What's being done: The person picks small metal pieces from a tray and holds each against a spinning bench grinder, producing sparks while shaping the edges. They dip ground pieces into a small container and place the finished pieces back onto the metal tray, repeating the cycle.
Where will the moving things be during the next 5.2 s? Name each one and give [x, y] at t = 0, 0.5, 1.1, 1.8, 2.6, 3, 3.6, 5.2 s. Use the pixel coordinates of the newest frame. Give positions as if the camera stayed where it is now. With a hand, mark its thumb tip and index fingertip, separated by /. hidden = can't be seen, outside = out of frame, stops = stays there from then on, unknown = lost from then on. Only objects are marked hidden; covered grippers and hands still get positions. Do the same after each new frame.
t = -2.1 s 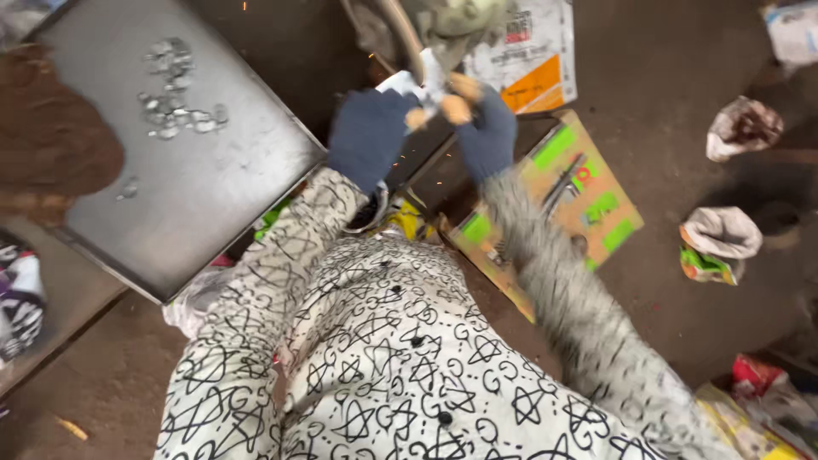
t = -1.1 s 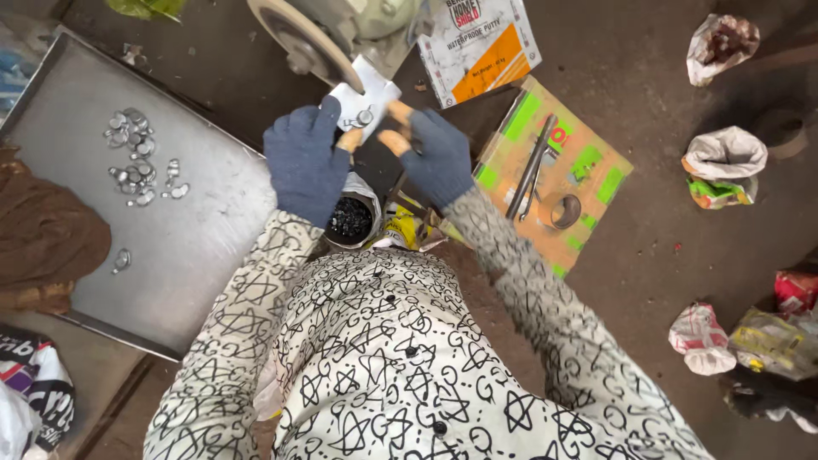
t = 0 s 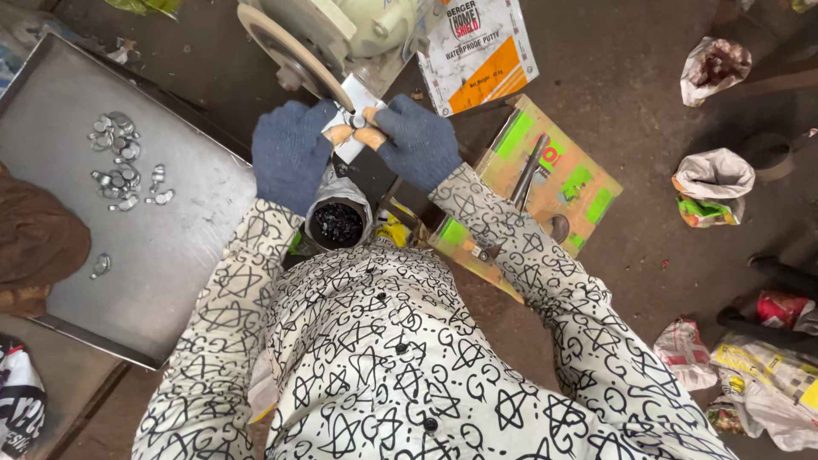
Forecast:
small shiny metal piece: hidden hidden hidden [328, 210] [353, 116] [364, 210] hidden hidden
left hand: [350, 128]/[336, 105] [346, 129]/[343, 103] [160, 148]/[103, 129] [345, 207]/[337, 180] [354, 123]/[338, 107] [330, 160]/[301, 140] [196, 160]/[188, 132] [364, 162]/[355, 152]
right hand: [347, 134]/[356, 107] [342, 126]/[334, 94] [342, 212]/[353, 209] [341, 229]/[341, 200] [336, 120]/[332, 93] [376, 172]/[357, 180] [355, 226]/[346, 220] [405, 127]/[393, 125]

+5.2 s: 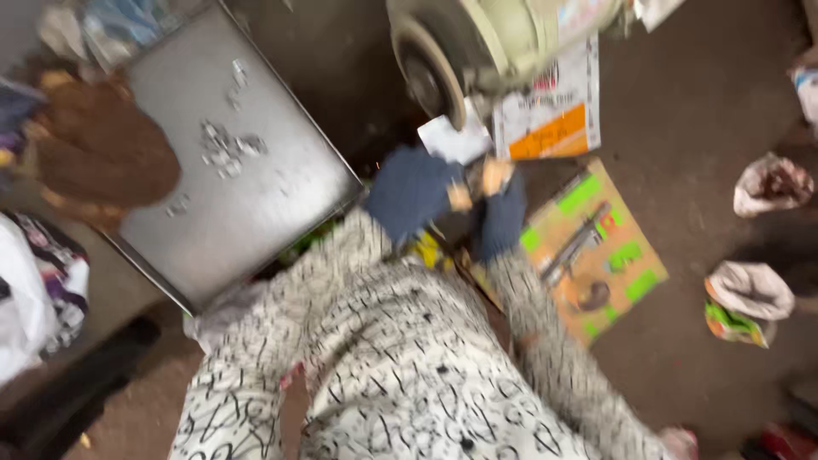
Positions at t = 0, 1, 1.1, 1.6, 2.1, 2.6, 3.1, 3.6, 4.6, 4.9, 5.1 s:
small shiny metal piece: hidden [392, 212] [404, 200] [466, 138] [460, 136] hidden hidden hidden hidden hidden hidden
small shiny metal piece: hidden hidden hidden hidden hidden hidden hidden [428, 186] [461, 136] [428, 222] [418, 228]
left hand: [457, 179]/[451, 168] [407, 205]/[413, 194] [402, 211]/[408, 186] [462, 137]/[453, 119] [464, 146]/[457, 127] [284, 131]/[268, 93] [286, 122]/[261, 69] [436, 182]/[435, 154] [459, 150]/[456, 137] [363, 133]/[336, 101] [287, 144]/[269, 121]
right hand: [515, 159]/[503, 154] [394, 231]/[399, 209] [407, 234]/[406, 210] [453, 136]/[472, 118] [453, 134]/[457, 112] [399, 219]/[412, 216] [398, 204]/[404, 181] [426, 196]/[416, 184] [453, 139]/[454, 116] [445, 201]/[421, 202] [434, 216]/[415, 215]

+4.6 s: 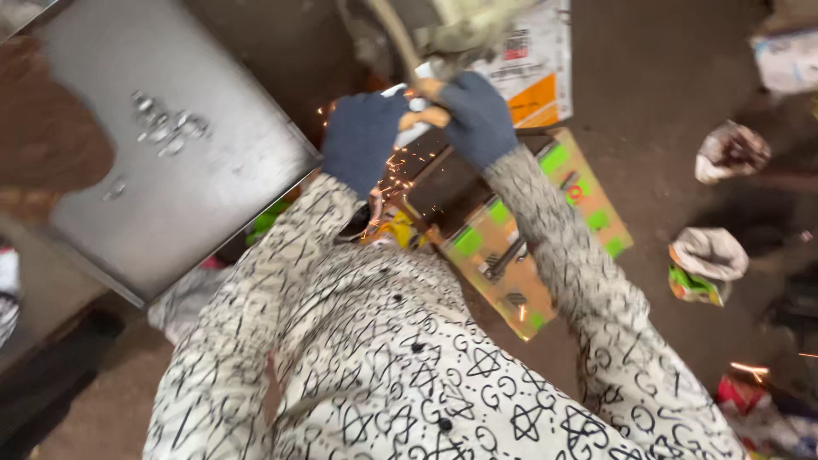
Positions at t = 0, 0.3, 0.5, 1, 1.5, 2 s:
small shiny metal piece: [417, 103] [388, 198] [378, 205] hidden hidden hidden
small shiny metal piece: hidden hidden hidden [364, 149] [409, 125] [419, 104]
left hand: [416, 119]/[412, 105] [312, 102]/[278, 66] [230, 117]/[206, 91] [363, 142]/[369, 117] [400, 130]/[395, 98] [415, 108]/[400, 85]
right hand: [408, 107]/[408, 81] [405, 175]/[380, 177] [395, 191]/[375, 191] [395, 166]/[392, 158] [400, 131]/[416, 92] [401, 97]/[407, 73]

